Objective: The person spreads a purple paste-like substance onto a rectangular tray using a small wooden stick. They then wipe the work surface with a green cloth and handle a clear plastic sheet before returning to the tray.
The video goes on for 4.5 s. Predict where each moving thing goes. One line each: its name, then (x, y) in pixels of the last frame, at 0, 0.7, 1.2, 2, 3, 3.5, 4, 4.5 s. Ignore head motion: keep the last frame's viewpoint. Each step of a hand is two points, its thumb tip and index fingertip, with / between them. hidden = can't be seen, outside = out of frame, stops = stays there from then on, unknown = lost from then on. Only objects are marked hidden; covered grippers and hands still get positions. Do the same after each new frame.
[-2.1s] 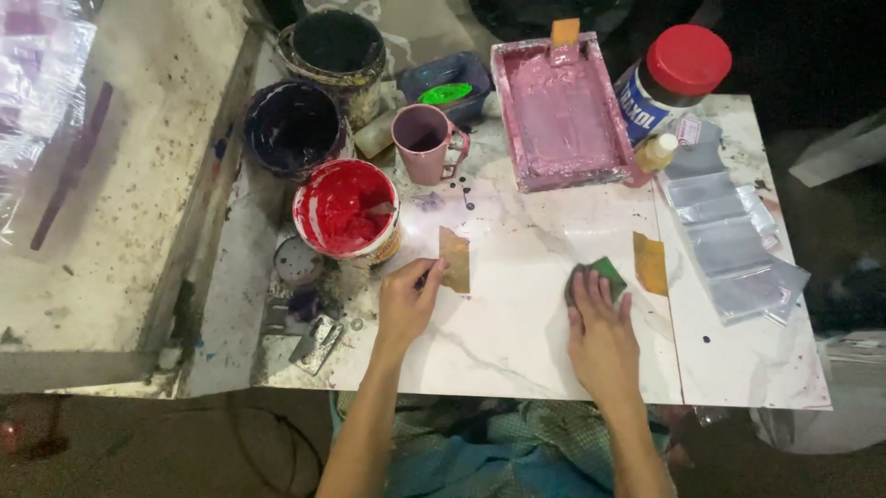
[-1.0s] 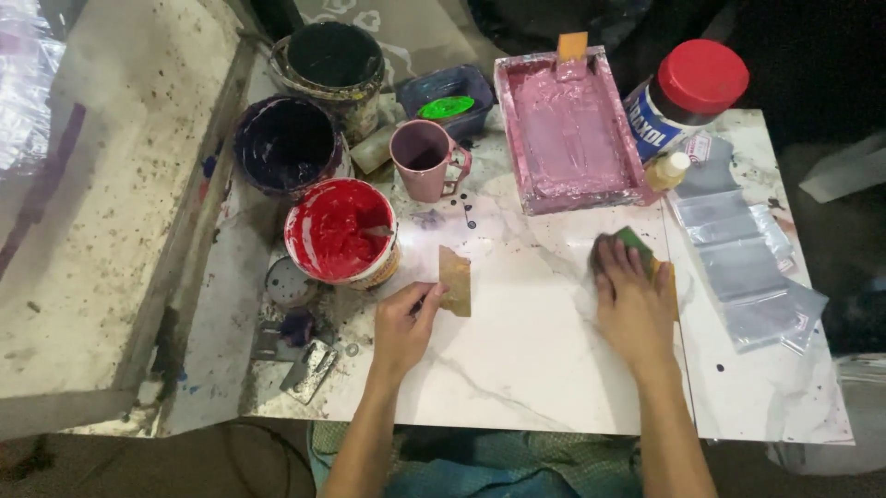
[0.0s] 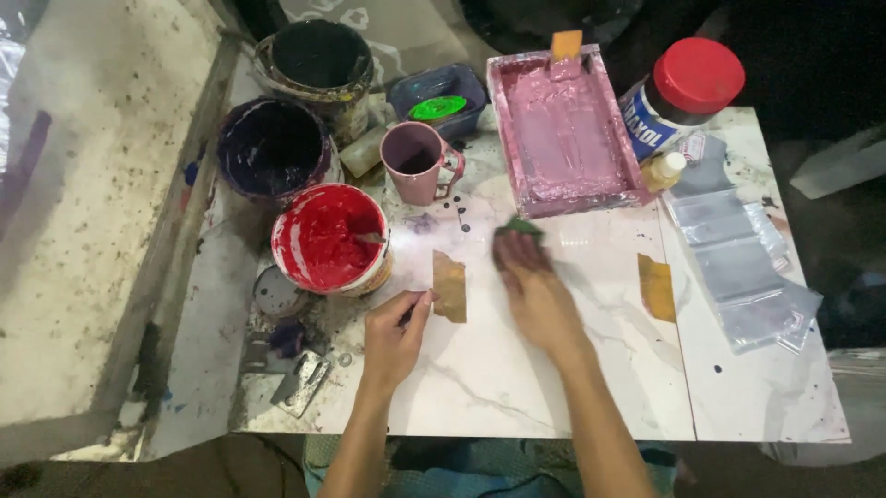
green cloth: (518, 241) (628, 234) (545, 235) (625, 229) (707, 364) (498, 358) (571, 359) (545, 421)
left hand: (429, 296)/(438, 302) (431, 295)/(441, 299) (434, 295)/(445, 300) (430, 300)/(439, 294) (437, 298)/(445, 294) (430, 298)/(440, 295) (439, 300)/(443, 294) (506, 411)/(505, 401)
right hand: (511, 280)/(505, 246) (566, 261)/(602, 218) (474, 282)/(524, 220) (549, 274)/(602, 221) (643, 398)/(700, 354) (447, 437)/(476, 362) (557, 405)/(560, 364) (539, 390)/(533, 381)

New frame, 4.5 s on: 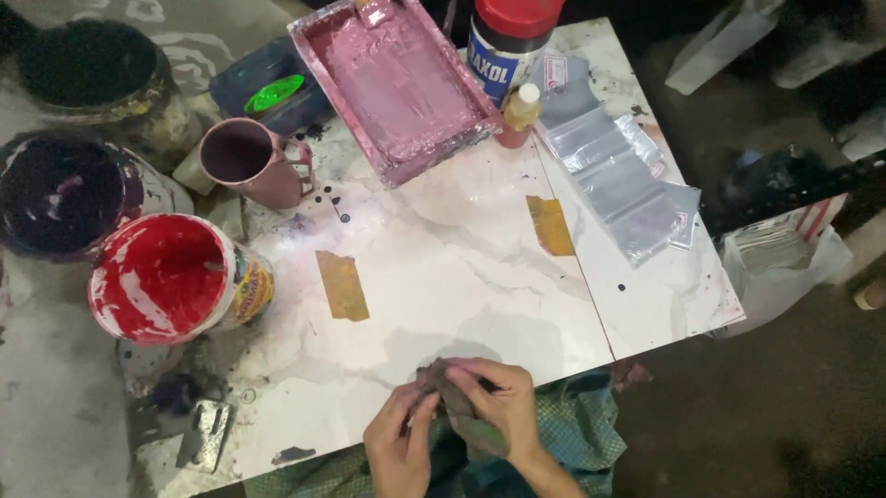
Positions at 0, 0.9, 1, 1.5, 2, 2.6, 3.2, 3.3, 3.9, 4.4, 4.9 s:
green cloth: (461, 405) (466, 396) (504, 397) (626, 337) stops
clear plastic sheet: (612, 185) (612, 185) (612, 185) (612, 185) (624, 184) (557, 238) (530, 339) (494, 352) (463, 341) (458, 263) (459, 251)
left hand: (431, 400)/(429, 389) (419, 397)/(422, 380) (465, 420)/(466, 403) (377, 361)/(387, 344) (347, 356)/(360, 345) (367, 370)/(367, 348) (423, 441)/(411, 433) (404, 411)/(400, 401) (350, 379)/(353, 369) (339, 344)/(344, 318) (366, 325)/(365, 286)
right hand: (458, 370)/(452, 362) (509, 379)/(525, 386) (537, 368)/(561, 385) (641, 277)/(657, 266) (646, 246)/(660, 241) (576, 296)/(589, 285) (541, 319)/(553, 302) (541, 317)/(555, 300) (559, 315)/(559, 300) (576, 290)/(577, 273) (550, 264)/(554, 244)

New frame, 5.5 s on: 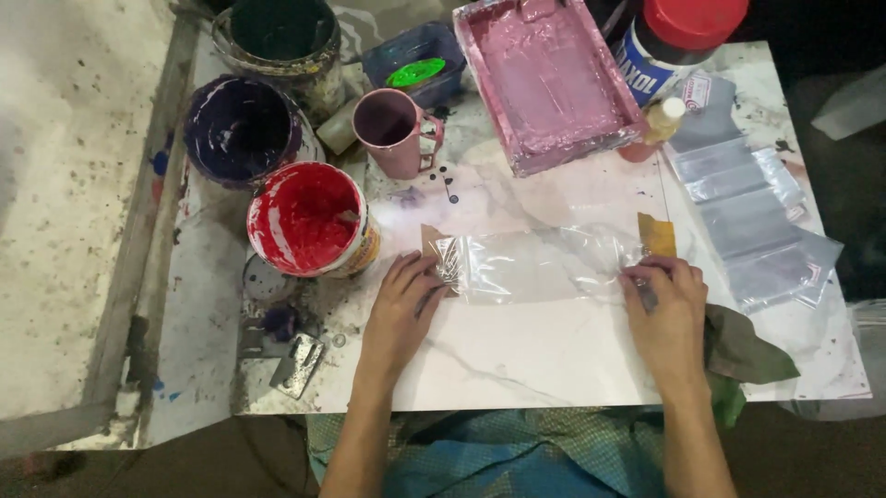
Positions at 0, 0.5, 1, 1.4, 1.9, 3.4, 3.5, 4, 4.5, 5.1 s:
clear plastic sheet: (537, 266) (538, 277) (553, 283) (539, 275) (574, 265) (551, 267) (537, 261) (541, 255) stops
left hand: (448, 287)/(443, 281) (423, 292)/(418, 279) (492, 333)/(495, 277) (595, 353)/(592, 315) (602, 328)/(569, 262) (554, 309)/(525, 253) (526, 300)/(494, 250) (497, 277)/(474, 233) (492, 277)/(473, 237) (459, 244)/(456, 215)
right hand: (619, 279)/(625, 275) (639, 323)/(671, 307) (647, 317)/(641, 308) (578, 366)/(555, 353) outside (601, 294)/(598, 262) (613, 292)/(609, 262) (628, 278)/(644, 254) (632, 273)/(636, 263) (627, 246)/(632, 211)

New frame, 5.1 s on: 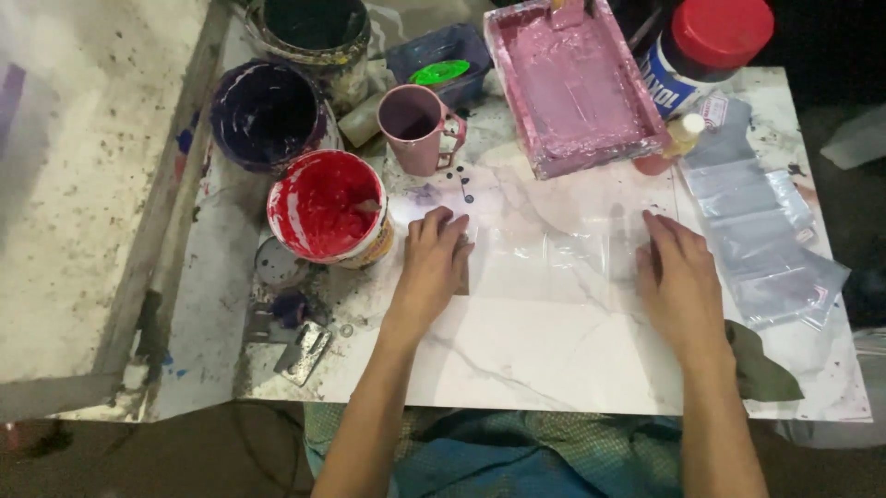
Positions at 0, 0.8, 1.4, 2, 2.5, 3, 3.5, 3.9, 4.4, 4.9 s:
clear plastic sheet: (551, 259) (556, 263) (568, 267) (549, 262) (542, 263) (566, 263) (555, 269) (623, 255) (623, 255) (604, 237)
pink rectangular screen tray with wooden spreader: (573, 84) (573, 84) (573, 84) (573, 84) (573, 84) (583, 84) (591, 72) (544, 236) (463, 307) (447, 346)
left hand: (470, 245)/(468, 215) (454, 282)/(467, 276) (463, 271)/(471, 247) (463, 282)/(467, 246) (463, 279)/(464, 242) (459, 279)/(467, 250) (461, 278)/(464, 255) (472, 348)/(485, 339) (410, 383)/(426, 392) (387, 412)/(390, 424)
right hand: (639, 254)/(647, 220) (638, 306)/(638, 289) (621, 288)/(621, 262) (617, 286)/(625, 259) (606, 290)/(615, 258) (698, 160)/(641, 166) (686, 134)/(652, 160) (636, 329)/(609, 314) (619, 346)/(612, 326) (628, 317)/(648, 285)

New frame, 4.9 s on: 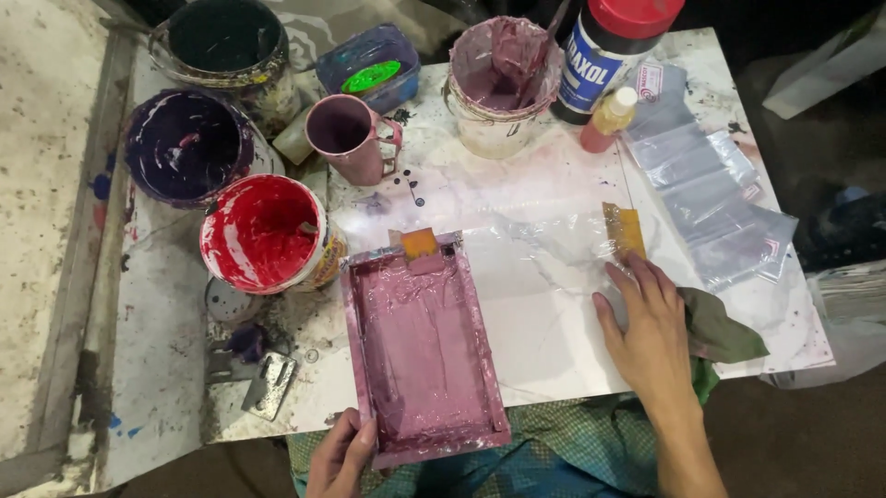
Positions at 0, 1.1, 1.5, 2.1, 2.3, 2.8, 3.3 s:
clear plastic sheet: (533, 242) (550, 244) (564, 248) (464, 264) stops
pink rectangular screen tray with wooden spreader: (422, 353) (393, 359) (471, 330) (492, 266) (445, 261) (438, 259) (436, 264)
left hand: (369, 431)/(374, 442) (330, 459)/(347, 436) (416, 409)/(431, 409) (436, 329)/(445, 351) (397, 312)/(406, 338) (399, 322)/(385, 310) (406, 332)/(382, 310)
right hand: (596, 301)/(611, 265) (555, 294)/(573, 247) (603, 298)/(614, 254) (561, 300)/(556, 279) (502, 279)/(494, 265) (490, 280)/(488, 256) (490, 282)/(485, 259)

